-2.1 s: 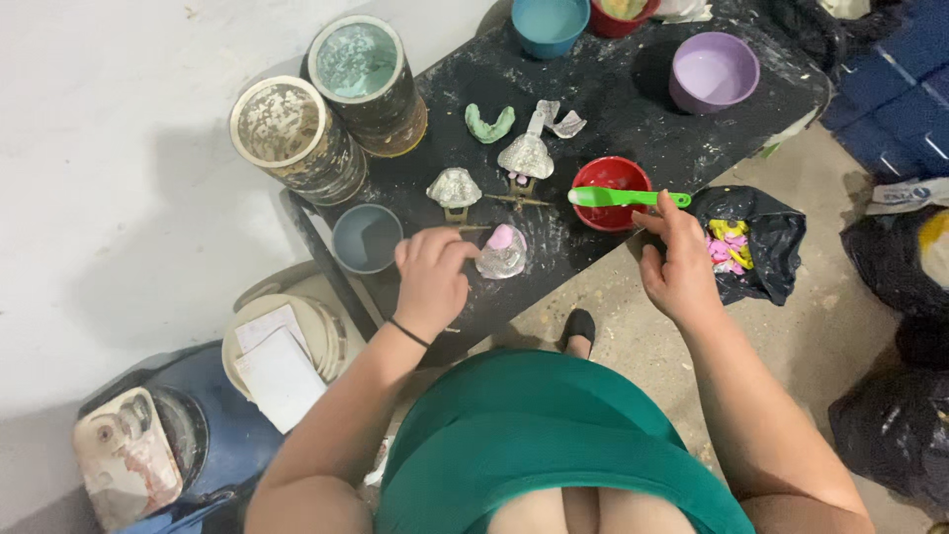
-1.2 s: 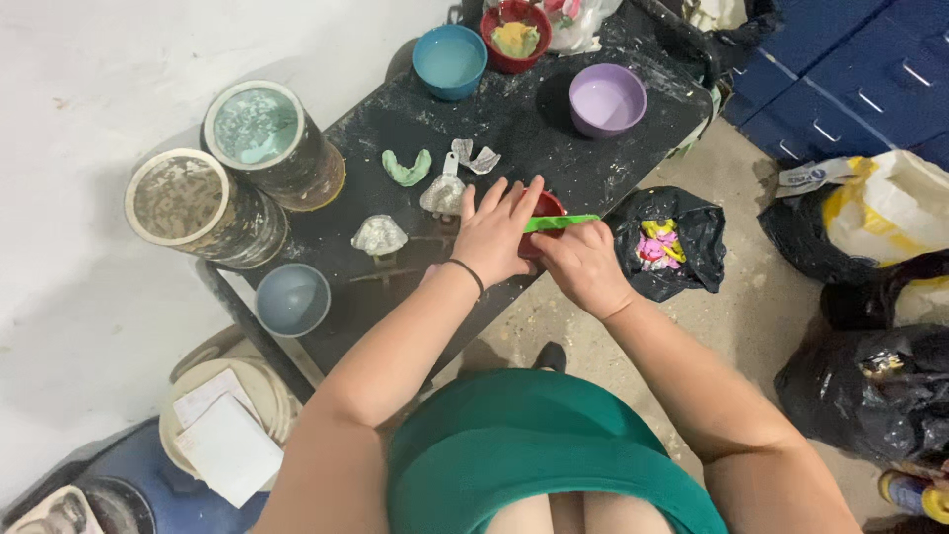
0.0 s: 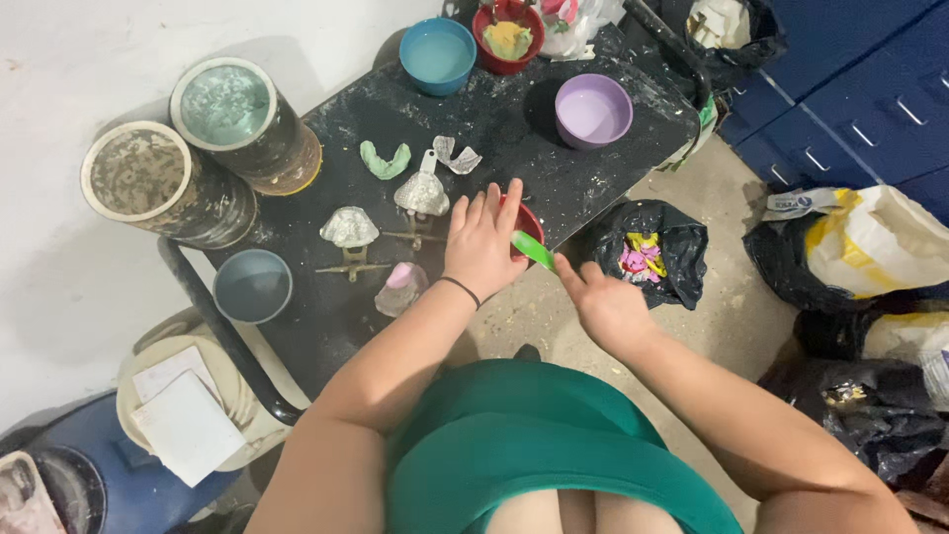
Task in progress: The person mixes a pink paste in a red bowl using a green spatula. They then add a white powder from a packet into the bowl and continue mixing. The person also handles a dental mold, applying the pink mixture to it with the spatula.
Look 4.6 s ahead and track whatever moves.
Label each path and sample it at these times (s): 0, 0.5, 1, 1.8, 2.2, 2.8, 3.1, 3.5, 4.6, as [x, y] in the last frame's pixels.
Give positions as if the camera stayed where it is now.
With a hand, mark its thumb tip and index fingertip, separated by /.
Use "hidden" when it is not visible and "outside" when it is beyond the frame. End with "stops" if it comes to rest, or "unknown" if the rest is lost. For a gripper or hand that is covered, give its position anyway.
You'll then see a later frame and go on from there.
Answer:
green spatula: [540, 255] [540, 246] [567, 266] [558, 238] [560, 241] [541, 236] [551, 244] [577, 240] [548, 263]
left hand: [522, 257]/[514, 179] [528, 274]/[519, 178] [526, 255]/[520, 175] [483, 244]/[513, 208] [481, 266]/[492, 262] [514, 263]/[543, 245] [485, 237]/[511, 208] [485, 275]/[497, 255] [524, 261]/[528, 179]
right hand: [587, 294]/[561, 263] [555, 255]/[554, 269] [594, 277]/[602, 290] [579, 267]/[570, 264] [583, 282]/[571, 270] [563, 270]/[561, 242] [570, 272]/[566, 247] [596, 268]/[577, 259] [564, 274]/[568, 283]

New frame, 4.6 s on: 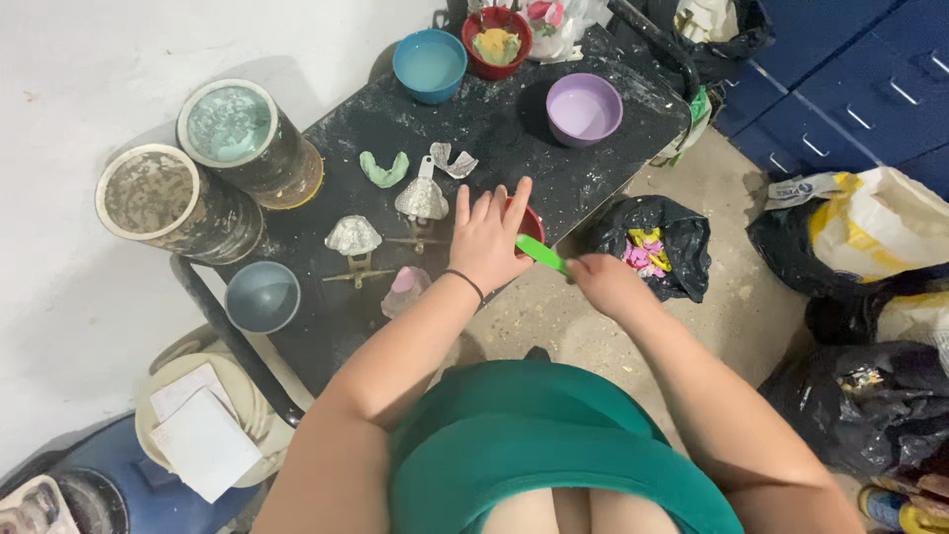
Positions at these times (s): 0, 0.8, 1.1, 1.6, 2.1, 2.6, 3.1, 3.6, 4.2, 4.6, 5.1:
red mixing bowl: [525, 230] [521, 229] [500, 237] [510, 233] [553, 233] [586, 254] [594, 236] [603, 216] [597, 197] [593, 205] [595, 205]
green spatula: [549, 258] [579, 272] [563, 209] [566, 208] [574, 201] [584, 241] [606, 228] [603, 205] [567, 225] [594, 209] [591, 226]
left hand: [525, 258]/[524, 177] [536, 261]/[518, 176] [484, 266]/[460, 214] [493, 268]/[481, 213] [503, 193]/[540, 195] [567, 191]/[598, 220] [569, 237]/[591, 179] [580, 186]/[597, 161] [574, 171]/[582, 147] [580, 179]/[581, 152] [586, 177]/[584, 145]
right hand: [565, 267]/[570, 277] [617, 295]/[601, 276] [565, 239]/[558, 233] [560, 228]/[552, 226] [598, 238]/[593, 201] [619, 236]/[604, 232] [659, 247]/[637, 231] [645, 250]/[633, 219] [595, 267]/[584, 242] [629, 247]/[613, 223] [643, 244]/[619, 221]

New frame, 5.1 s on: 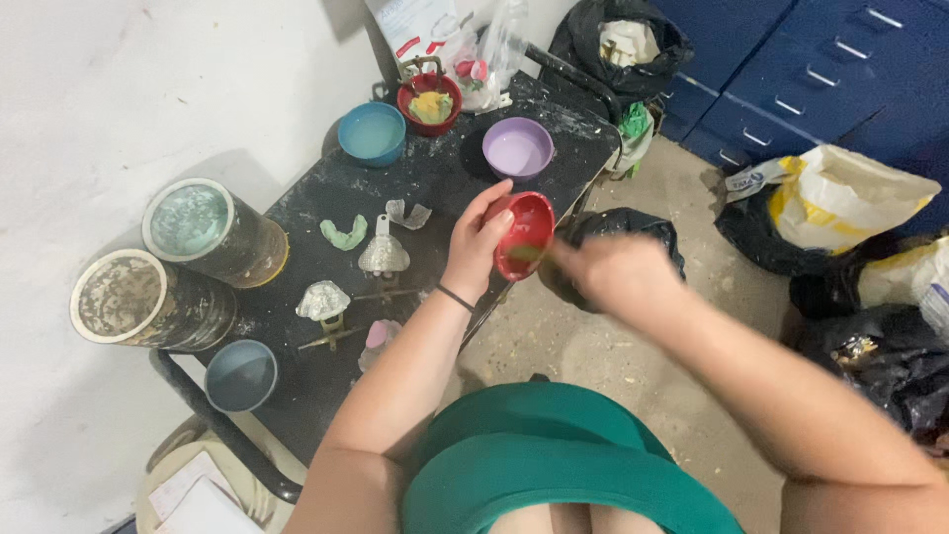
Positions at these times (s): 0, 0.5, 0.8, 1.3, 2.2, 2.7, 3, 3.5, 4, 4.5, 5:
red mixing bowl: [522, 236] [500, 237] [511, 222] [510, 228] [552, 209] [568, 242] [542, 252] [460, 262] stops
green spatula: [529, 254] [514, 267] [530, 270] [599, 269] [713, 195] [722, 172] [608, 236] [498, 216] [504, 220] stops
left hand: [514, 211]/[511, 183] [497, 230]/[493, 189] [477, 217]/[485, 175] [514, 186]/[516, 177] [536, 190]/[537, 175] [549, 214]/[555, 205] [522, 238]/[519, 221] [453, 283]/[428, 267] [458, 273]/[457, 260] [564, 238]/[568, 255] [519, 222]/[555, 224]
right hand: [579, 262]/[554, 245] [521, 303]/[521, 278] [555, 305]/[534, 289] [639, 278]/[614, 264] [725, 219]/[715, 223] [736, 197]/[730, 207] [614, 248]/[589, 255] [521, 230]/[510, 219] [523, 245]/[528, 238] [573, 268]/[556, 245] [561, 267]/[574, 226]

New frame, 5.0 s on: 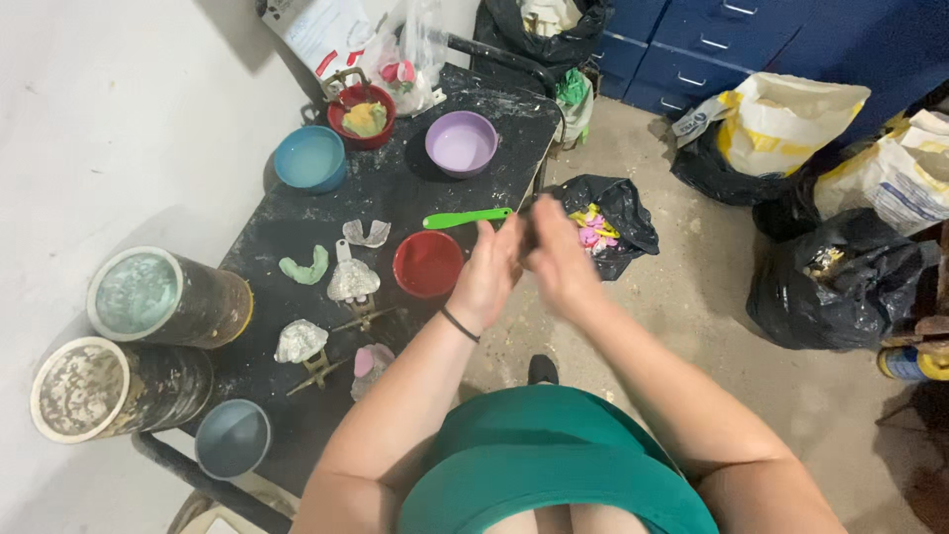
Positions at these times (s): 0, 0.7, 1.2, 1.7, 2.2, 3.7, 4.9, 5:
white and red powder packet: [329, 36] [329, 36] [329, 36] [319, 3] [324, 2] [506, 203] [466, 217] [467, 214]
left hand: [480, 216]/[517, 209] [482, 247]/[481, 228] [402, 172]/[392, 185] [295, 20]/outside outside [412, 232]/[407, 227] [404, 256]/[393, 261] [404, 254]/[395, 258]
right hand: [533, 250]/[536, 207] [486, 297]/[475, 232] [574, 260]/[588, 257] [556, 224]/[530, 181] [554, 219]/[535, 198] [535, 233]/[540, 209] [526, 222]/[528, 186] [529, 222]/[532, 187]

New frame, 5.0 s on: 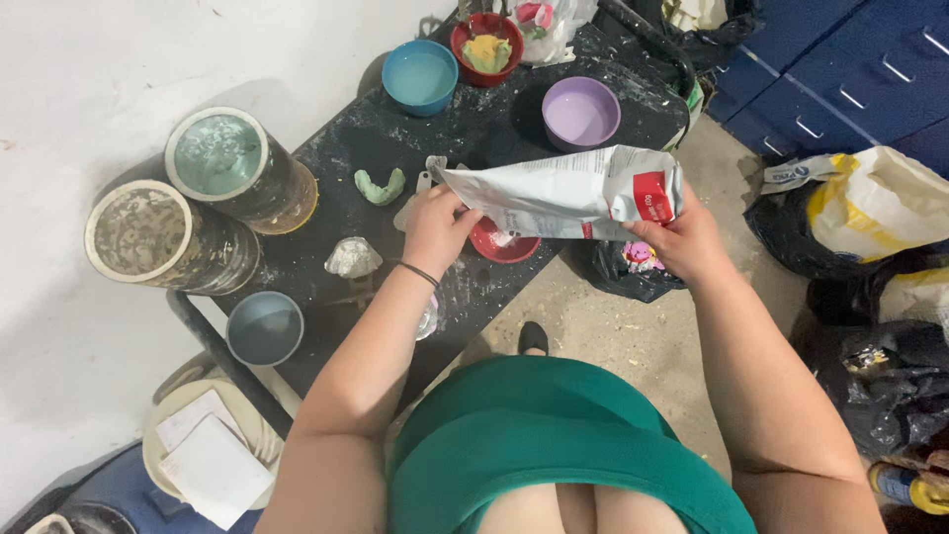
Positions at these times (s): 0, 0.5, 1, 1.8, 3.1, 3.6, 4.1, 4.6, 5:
white and red powder packet: [564, 194] [567, 188] [572, 189] [604, 180] [574, 184] [572, 181] [577, 182] [588, 178] [597, 179]
left hand: [484, 211]/[472, 212] [480, 209]/[467, 209] [483, 207]/[467, 208] [492, 187]/[481, 188] [483, 205]/[465, 206] [476, 200]/[461, 201] [484, 203]/[467, 205] [487, 199]/[470, 201] [487, 191]/[476, 190]
right hand: [625, 226]/[644, 191] [623, 218]/[641, 185] [632, 223]/[649, 190] [634, 214]/[643, 204] [633, 211]/[648, 184] [632, 209]/[646, 187] [637, 205]/[653, 192] [647, 204]/[658, 189] [643, 213]/[652, 204]

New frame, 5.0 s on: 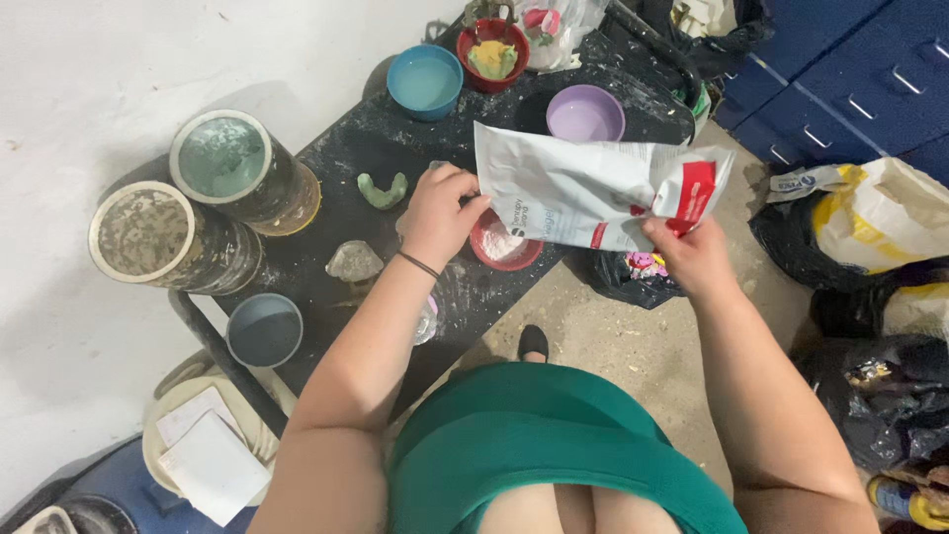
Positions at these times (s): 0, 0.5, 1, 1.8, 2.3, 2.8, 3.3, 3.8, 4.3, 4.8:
white and red powder packet: [598, 190] [608, 198] [636, 191] [580, 196] [641, 227] [712, 55] outside outside stops
left hand: [487, 198]/[476, 197] [506, 190]/[499, 181] [558, 170]/[557, 157] [490, 209]/[477, 197] [602, 189]/[602, 172] outside outside outside [483, 231]/[473, 208] [488, 246]/[493, 235]
right hand: [643, 224]/[653, 215] [640, 248]/[641, 234] [645, 251]/[647, 248] [642, 225]/[656, 213] [607, 300]/[625, 268] [681, 313]/[679, 298] [692, 318]/[688, 308] [633, 270]/[627, 258] [526, 235]/[519, 235] [583, 187]/[577, 172]

